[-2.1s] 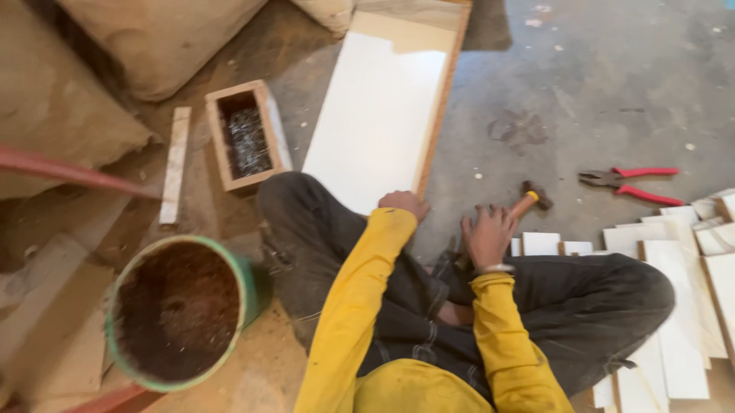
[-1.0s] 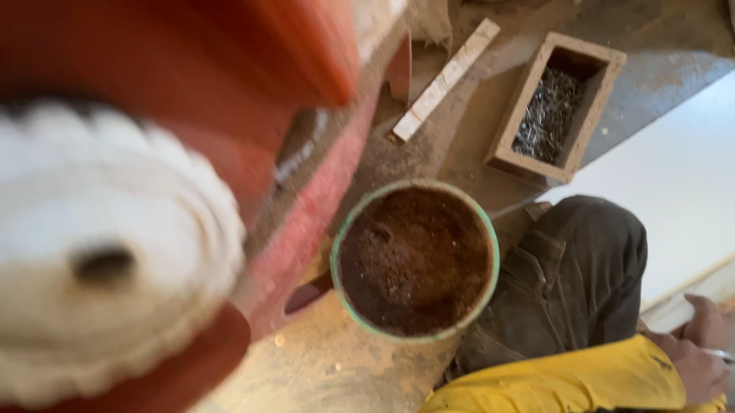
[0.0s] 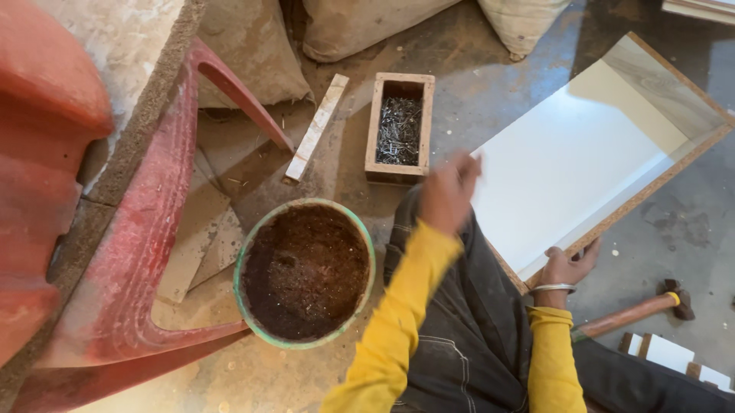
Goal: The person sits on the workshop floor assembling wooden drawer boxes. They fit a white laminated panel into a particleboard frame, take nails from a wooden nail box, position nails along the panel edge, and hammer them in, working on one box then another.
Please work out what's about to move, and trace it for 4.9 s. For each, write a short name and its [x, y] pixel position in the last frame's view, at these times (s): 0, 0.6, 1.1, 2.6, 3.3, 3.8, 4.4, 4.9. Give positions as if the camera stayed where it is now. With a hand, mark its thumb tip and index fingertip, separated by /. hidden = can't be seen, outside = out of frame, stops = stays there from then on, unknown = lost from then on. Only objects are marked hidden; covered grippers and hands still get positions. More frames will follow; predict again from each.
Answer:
white particleboard drawer frame: [591, 166] [614, 170] [611, 164] [479, 111] [536, 105] [496, 122] [488, 133] [452, 110]
wooden nail box: [400, 126] [407, 127] [428, 93] hidden [682, 200] [665, 213] [690, 180] [664, 198]
left hand: [477, 161]/[474, 172] [399, 123]/[375, 127] [410, 96]/[401, 99] [593, 200]/[574, 207] [640, 194]/[616, 207] [625, 202]/[601, 210] [648, 169]/[619, 185] [623, 188]/[599, 197]
right hand: [553, 245]/[606, 225] [570, 234]/[629, 231] [551, 269]/[568, 236] [512, 186]/[519, 170] [521, 175]/[530, 160] [510, 193]/[516, 167] [504, 203]/[513, 189] [469, 174]/[488, 161]

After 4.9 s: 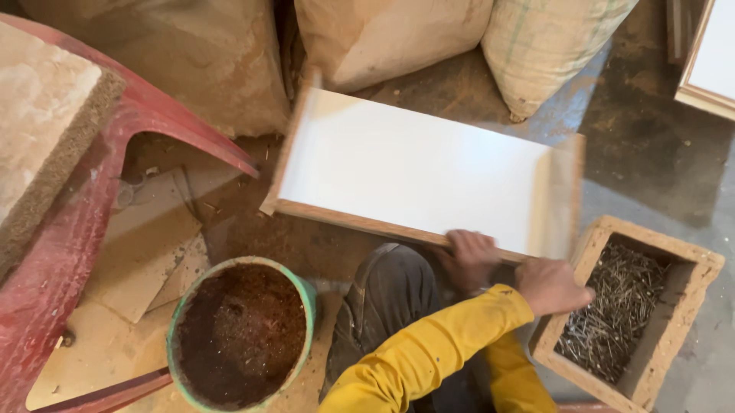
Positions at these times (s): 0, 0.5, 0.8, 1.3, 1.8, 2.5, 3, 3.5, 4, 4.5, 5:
white particleboard drawer frame: [425, 174] [387, 172] [378, 179] [371, 181] [385, 193] [377, 191] [387, 190] stops
wooden nail box: [626, 315] [590, 314] [567, 300] [487, 194] [414, 188] [388, 191] stops
small bunch of nails: hidden hidden hidden hidden hidden hidden hidden [463, 224] [479, 205] [484, 196] [474, 202]
left hand: [585, 293]/[562, 295] [560, 295]/[536, 297] [542, 288]/[509, 295] [462, 190]/[448, 201] [397, 185]/[381, 193] [379, 180]/[354, 191] [426, 169]/[424, 184] [480, 218]/[480, 220] [480, 210]/[490, 207] [483, 201]/[501, 196] [467, 177]/[484, 174]
right hand: [430, 246]/[449, 237] [423, 246]/[426, 225] [468, 285]/[486, 266] [460, 289]/[456, 269] [473, 287]/[494, 279] [463, 292]/[487, 282] [483, 325]/[507, 302] [480, 340]/[491, 326] [564, 398]/[585, 395] [555, 404]/[588, 406] [551, 397]/[583, 400]

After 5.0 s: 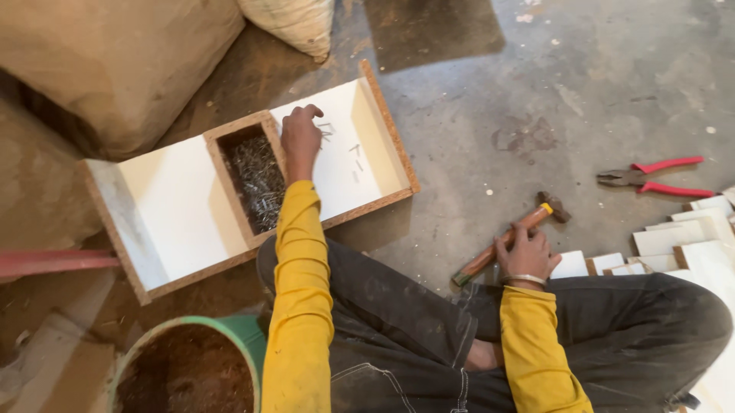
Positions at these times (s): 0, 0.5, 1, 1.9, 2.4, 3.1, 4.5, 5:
wooden-handled hammer: [509, 239] [523, 237] [492, 249] [498, 245] [494, 248] [561, 283] [488, 177] [513, 167]
small bunch of nails: [333, 140] [335, 157] stops
left hand: [311, 124]/[322, 112] [381, 192]/[364, 185] [424, 185]/[397, 178] [432, 200]/[400, 187] [412, 207]/[404, 170] [396, 255]/[388, 241] [421, 130]/[419, 112] outside
right hand: [495, 239]/[515, 224] [515, 224]/[536, 214] [482, 239]/[495, 221] [481, 229]/[492, 217] [483, 227]/[486, 221] [551, 278]/[544, 256] [489, 160]/[504, 140] [500, 157]/[517, 132]

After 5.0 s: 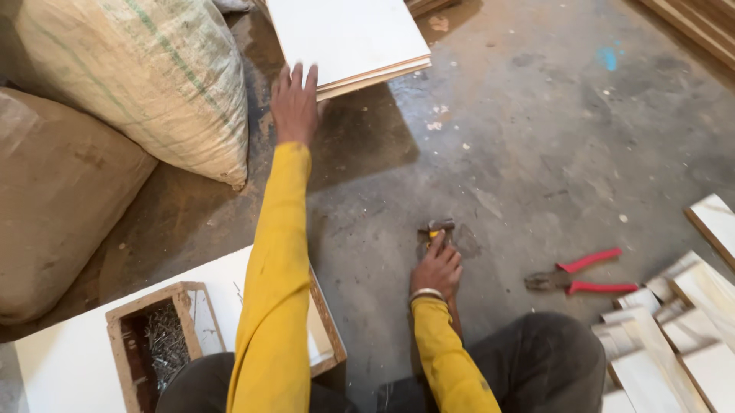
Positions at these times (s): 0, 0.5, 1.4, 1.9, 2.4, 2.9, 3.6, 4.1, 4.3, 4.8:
wooden-handled hammer: [443, 270] [435, 266] hidden hidden [465, 267] stops
white laminated panel: [345, 32] [343, 32] [434, 162] [328, 244] [304, 251] [271, 276] [258, 281] [258, 276] [263, 276] [264, 282]
laminated particleboard side strip: hidden hidden hidden hidden hidden hidden outside outside [702, 347] [434, 238]
left hand: [328, 98]/[316, 58] [337, 82]/[340, 74] [376, 276]/[342, 257] [314, 295]/[310, 283] [189, 394]/[204, 379] [392, 285]/[403, 258] [375, 288]/[397, 263] [380, 284]/[398, 260] [378, 284]/[395, 259] [376, 290]/[382, 266]
right hand: [431, 256]/[443, 231] [435, 250]/[443, 224] [508, 245]/[487, 240] [453, 219]/[450, 221] [425, 224]/[438, 207] [429, 263]/[425, 244] outside outside [665, 359]/[726, 340] [427, 255]/[442, 220]

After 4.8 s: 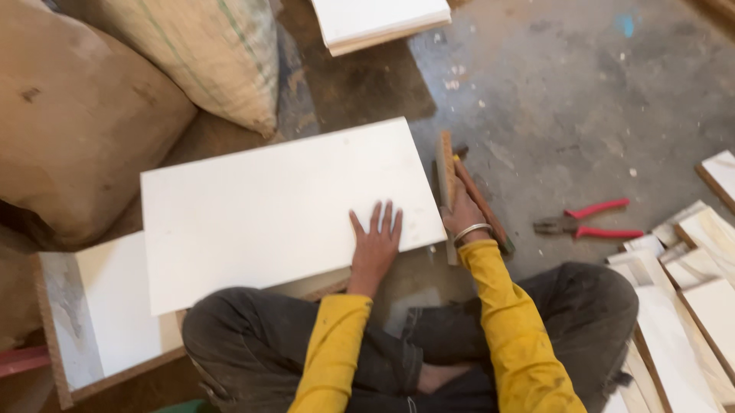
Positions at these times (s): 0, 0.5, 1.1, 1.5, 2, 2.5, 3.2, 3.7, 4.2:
white laminated panel: [289, 215] [281, 214] [295, 212] [301, 212] [322, 197] [321, 187] [309, 197] [303, 196] [303, 191]
laminated particleboard side strip: [448, 189] [439, 208] [437, 184] [441, 178] hidden hidden hidden hidden hidden
left hand: [391, 232]/[398, 209] [383, 238]/[392, 212] [397, 243]/[410, 220] [405, 250]/[422, 229] [420, 244]/[434, 224] [421, 232]/[437, 213] [406, 234]/[436, 215] [403, 233]/[433, 212] [393, 228]/[422, 204]
right hand: [440, 206]/[456, 173] [446, 268]/[460, 244] [447, 254]/[456, 231] [451, 247]/[453, 226] [451, 236]/[457, 228] [452, 238]/[459, 217] [460, 246]/[469, 242] [457, 243]/[464, 234] [443, 232]/[454, 220]

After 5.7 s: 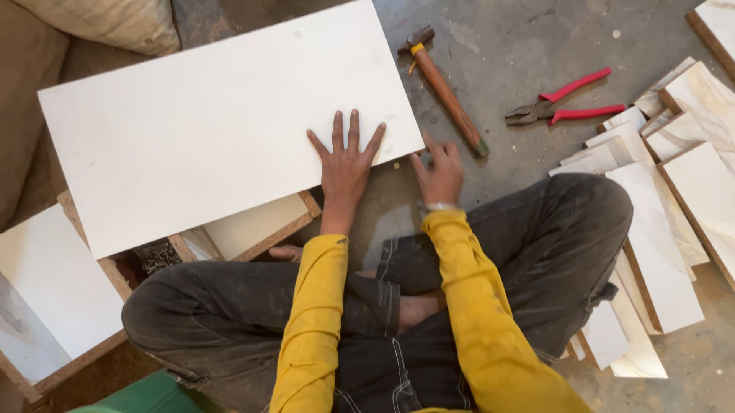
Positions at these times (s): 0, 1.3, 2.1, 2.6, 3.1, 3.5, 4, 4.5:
white laminated panel: [230, 124] [242, 122] [260, 108] [271, 100] [268, 110] [264, 109] stops
left hand: [355, 150]/[383, 122] [369, 144]/[389, 114] unknown
right hand: [413, 156]/[424, 132] [429, 144]/[434, 134] unknown

